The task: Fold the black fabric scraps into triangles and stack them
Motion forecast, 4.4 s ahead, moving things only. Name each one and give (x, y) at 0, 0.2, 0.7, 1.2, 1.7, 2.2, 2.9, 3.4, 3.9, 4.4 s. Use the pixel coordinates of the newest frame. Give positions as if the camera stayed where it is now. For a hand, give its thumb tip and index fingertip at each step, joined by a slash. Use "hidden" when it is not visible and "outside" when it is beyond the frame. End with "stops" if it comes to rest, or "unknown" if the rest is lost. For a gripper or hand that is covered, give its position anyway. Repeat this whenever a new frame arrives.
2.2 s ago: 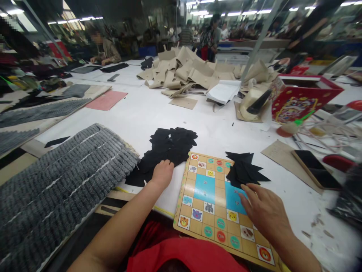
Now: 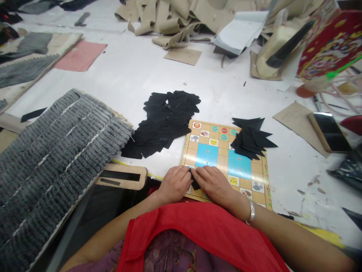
black fabric scrap: (195, 181) (196, 179) (203, 181) (209, 182) (211, 181) (213, 185) (246, 154) (246, 154) hidden hidden
left hand: (190, 181)/(190, 176) (189, 182)/(190, 177) (198, 187)/(197, 173) (207, 197)/(204, 176) (208, 200)/(209, 178) (211, 202)/(205, 178) (179, 141)/(179, 144) (176, 138)/(176, 140) (191, 184)/(194, 175) (191, 186)/(191, 174)
right hand: (199, 179)/(194, 173) (210, 183)/(201, 176) (216, 187)/(208, 180) (222, 190)/(214, 182) (228, 189)/(219, 178) (222, 182)/(216, 176) (224, 168)/(218, 167) (226, 155)/(221, 158) (198, 172)/(199, 165) (196, 174)/(197, 172)

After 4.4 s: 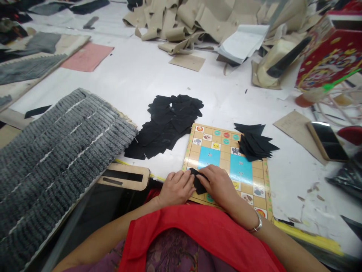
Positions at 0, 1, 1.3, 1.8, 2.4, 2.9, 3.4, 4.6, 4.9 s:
black fabric scrap: (198, 182) (196, 183) (195, 183) (198, 183) (204, 185) (202, 182) (202, 183) (245, 157) (245, 157)
left hand: (194, 189)/(194, 176) (190, 184)/(187, 168) (194, 186)/(193, 177) (199, 191)/(197, 174) (209, 206)/(205, 179) (211, 208)/(213, 184) (214, 208)/(214, 181) (197, 182)/(201, 178) (197, 181)/(199, 181)
right hand: (199, 176)/(199, 174) (201, 183)/(195, 174) (204, 182)/(197, 174) (215, 190)/(206, 182) (223, 197)/(215, 188) (229, 197)/(219, 187) (226, 198)/(216, 187) (214, 169)/(209, 171) (214, 169)/(209, 170)

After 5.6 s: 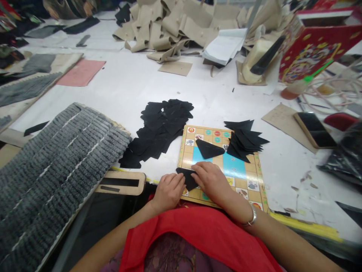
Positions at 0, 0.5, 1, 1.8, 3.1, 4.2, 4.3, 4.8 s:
black fabric scrap: (188, 179) (191, 183) (190, 185) (191, 184) (197, 182) (204, 187) (212, 176) (235, 165)
black fabric scrap: (209, 149) (209, 149) (209, 149) (209, 149) (209, 149) (209, 149) (209, 149) (202, 156)
left hand: (183, 186)/(186, 179) (186, 189)/(187, 180) (186, 190)/(184, 176) (185, 188)/(184, 179) (205, 204)/(204, 181) (207, 201)/(203, 182) (210, 189)/(207, 173) (200, 166)/(201, 165)
right hand: (195, 174)/(194, 170) (190, 176)/(192, 176) (191, 185)/(187, 176) (199, 185)/(192, 178) (220, 191)/(212, 184) (228, 194)/(216, 184) (242, 186)/(231, 176) (219, 175)/(213, 170)

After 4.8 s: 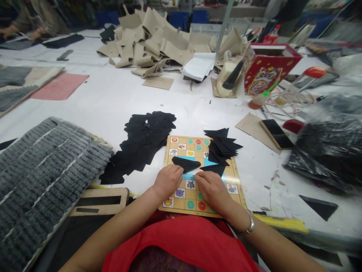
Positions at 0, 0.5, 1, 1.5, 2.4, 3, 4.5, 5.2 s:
black fabric scrap: (186, 164) (184, 162) (172, 152) (179, 193) (178, 192) (178, 194) (184, 190) (182, 188)
left hand: (182, 174)/(183, 173) (175, 167)/(178, 170) (161, 160)/(165, 160) (172, 200)/(175, 192) (173, 197)/(172, 187) (174, 196)/(171, 181) (187, 210)/(183, 185) (188, 211)/(187, 186)
right hand: (200, 182)/(194, 178) (187, 178)/(183, 171) (187, 171)/(188, 170) (177, 188)/(176, 185) (178, 186)/(176, 184) (179, 192)/(174, 186) (198, 196)/(191, 189) (205, 196)/(196, 187)

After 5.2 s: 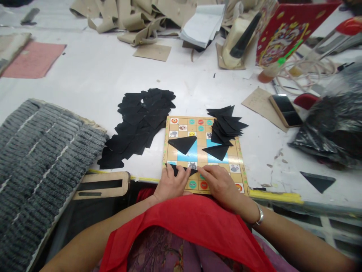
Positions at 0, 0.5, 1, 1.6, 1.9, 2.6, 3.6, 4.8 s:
black fabric scrap: (184, 170) (185, 171) (184, 173) (192, 170) (216, 154) (225, 141) stops
black fabric scrap: (183, 144) (183, 144) (183, 144) (183, 144) (183, 144) (184, 160) (181, 169) (173, 169)
left hand: (191, 192)/(190, 168) (191, 193)/(189, 169) (184, 189)/(177, 168) (176, 184)/(176, 171) (186, 169)/(187, 158) (181, 173)/(181, 163) (176, 176)/(175, 163) (166, 172)/(164, 164)
right hand: (208, 177)/(199, 169) (206, 178)/(196, 170) (202, 183)/(193, 173) (211, 176)/(203, 166) (229, 160)/(225, 149) (193, 162)/(188, 157) (182, 165)/(177, 161) (185, 169)/(179, 164)

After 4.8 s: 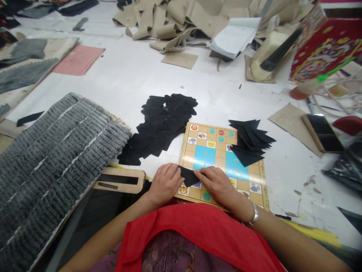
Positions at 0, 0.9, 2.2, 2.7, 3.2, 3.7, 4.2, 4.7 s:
black fabric scrap: (189, 177) (198, 178) (202, 178) (198, 179) (194, 180) (239, 161) stops
black fabric scrap: hidden hidden hidden hidden hidden hidden (143, 136) (199, 183)
left hand: (182, 179)/(181, 170) (198, 193)/(196, 173) (206, 201)/(201, 174) unknown
right hand: (202, 179)/(195, 172) (214, 186)/(206, 178) (217, 187)/(207, 176) unknown

